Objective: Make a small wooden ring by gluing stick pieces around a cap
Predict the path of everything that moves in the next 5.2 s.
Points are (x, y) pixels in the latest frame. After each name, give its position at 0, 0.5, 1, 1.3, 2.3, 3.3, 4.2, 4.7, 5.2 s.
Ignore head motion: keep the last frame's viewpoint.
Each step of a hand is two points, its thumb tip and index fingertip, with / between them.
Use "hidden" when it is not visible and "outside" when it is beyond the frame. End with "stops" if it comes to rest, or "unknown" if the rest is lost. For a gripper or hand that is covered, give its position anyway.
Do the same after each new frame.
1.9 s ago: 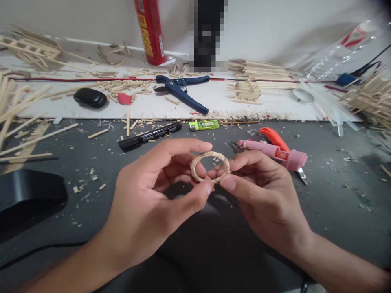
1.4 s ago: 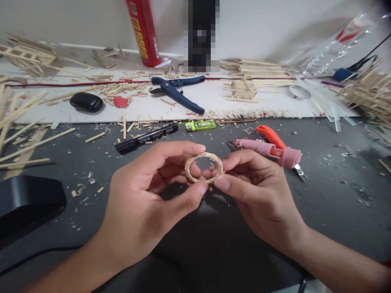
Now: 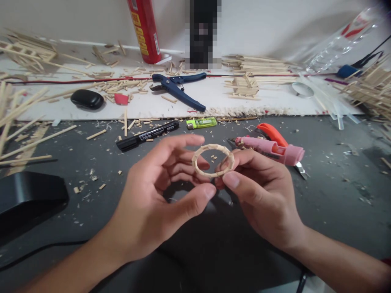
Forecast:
small wooden ring: (213, 161) (210, 170) (212, 177) (207, 187) (237, 207) (225, 207) (220, 205) (203, 203) (202, 172)
left hand: (216, 186)/(207, 147) (213, 193)/(214, 181) (211, 188)/(212, 178) (203, 184)/(210, 183) (214, 182)/(216, 197) (225, 186)/(218, 195) (222, 187)/(214, 199) (223, 180)/(213, 199) (205, 164)/(204, 172)
right hand: (221, 177)/(227, 176) (218, 187)/(222, 178) (217, 187)/(220, 179) (214, 188)/(215, 180) (225, 187)/(224, 180) (220, 193)/(216, 186) (220, 190)/(212, 185) (219, 196)/(218, 197) (213, 180)/(219, 176)

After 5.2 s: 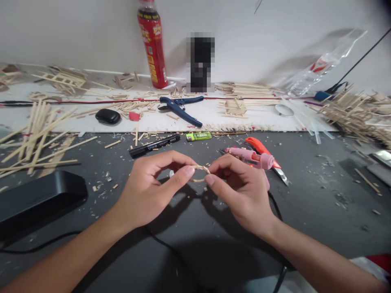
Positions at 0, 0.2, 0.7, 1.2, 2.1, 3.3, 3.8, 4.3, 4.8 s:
small wooden ring: (197, 173) (199, 176) (190, 173) (187, 171) (189, 170) (188, 172) (187, 176) stops
pink hot glue gun: (252, 158) (252, 158) (253, 160) (264, 166) (254, 177) (260, 179) (252, 185) (248, 185) hidden
left hand: (198, 166)/(198, 173) (198, 164)/(199, 169) (193, 161)/(195, 170) (191, 159)/(196, 165) (194, 164)/(197, 170) (187, 166)/(193, 168) (188, 170)/(195, 173) (191, 172)/(195, 176) (192, 173)/(195, 179)
right hand: (204, 178)/(209, 176) (215, 198)/(219, 188) (248, 174)/(252, 177) (249, 175)/(243, 178) (243, 197)/(225, 175) (248, 198)/(237, 178) (238, 204)/(231, 202) (232, 200)/(243, 205) unknown

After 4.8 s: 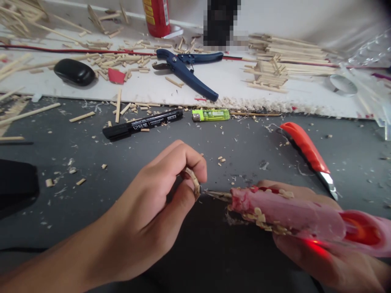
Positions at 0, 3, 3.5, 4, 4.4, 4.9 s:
small wooden ring: (188, 182) (177, 173) hidden (187, 221) (192, 211) (196, 215)
left hand: (194, 176)/(200, 188) (177, 168)/(189, 169) unknown

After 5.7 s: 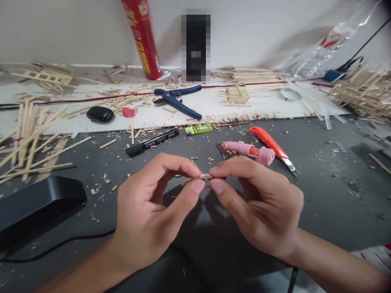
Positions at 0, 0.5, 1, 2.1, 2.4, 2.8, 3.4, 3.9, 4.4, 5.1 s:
small wooden ring: (199, 181) (200, 179) (201, 178) (201, 176) (185, 161) (186, 165) (190, 175) (198, 183) (199, 177) (28, 95)
left hand: (197, 180)/(199, 178) (196, 180)/(200, 178) (196, 179)/(201, 181) (198, 172)/(197, 170) (182, 154)/(179, 150) (184, 157)/(181, 153) (189, 166)/(187, 163) (200, 177)/(200, 177) (195, 170)/(196, 170) (12, 72)/(2, 75)
right hand: (212, 183)/(211, 181) (211, 181)/(207, 180) (205, 182)/(201, 176) (216, 180)/(211, 188) (214, 202)/(215, 208) (215, 182)/(203, 181) (210, 197)/(208, 188) (207, 187)/(209, 181) (209, 181)/(211, 179) (204, 213)/(203, 222)

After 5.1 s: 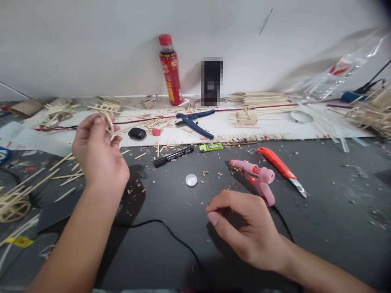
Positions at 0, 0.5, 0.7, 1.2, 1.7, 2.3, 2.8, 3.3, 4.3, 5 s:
small wooden ring: (106, 125) (107, 130) (111, 139) (119, 141) (126, 143) stops
white bottle cap: (191, 180) (191, 180) (191, 180) (191, 180) (190, 176) (211, 186) (208, 183) (209, 187) (212, 189) (213, 190)
left hand: (109, 117)/(102, 117) (114, 116)/(112, 113) (116, 109)/(116, 106) (124, 123)/(120, 121) (198, 181)/(202, 175) (212, 198)/(213, 179) (207, 186)/(202, 180) (209, 196)/(204, 184) (211, 196)/(214, 186) (203, 187)/(208, 190)
right hand: (212, 213)/(211, 219) (209, 226)/(206, 234) (209, 229)/(204, 236) (206, 239)/(219, 253) (204, 246)/(231, 261) (214, 198)/(218, 184) (219, 189)/(217, 187) (212, 191)/(216, 188) (214, 197)/(217, 187) (212, 193)/(210, 193)

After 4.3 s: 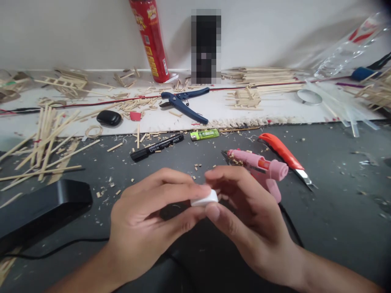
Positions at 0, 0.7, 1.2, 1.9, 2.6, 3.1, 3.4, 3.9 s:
white bottle cap: (205, 198) (204, 198) (203, 202) (201, 205) (200, 208) (197, 212) (198, 212) (195, 222)
left hand: (203, 204)/(207, 195) (192, 193)/(198, 198) (184, 193)/(193, 199) (185, 194)/(190, 203) (185, 201)/(189, 206) (182, 205)/(182, 216) (184, 207)/(185, 216) (180, 205)/(178, 218)
right hand: (208, 210)/(211, 194) (205, 202)/(201, 202) (204, 212)/(201, 210) (203, 212)/(199, 213) (199, 219)/(197, 216) (197, 223)/(193, 222) (198, 221)/(194, 218) (194, 226)/(191, 226)

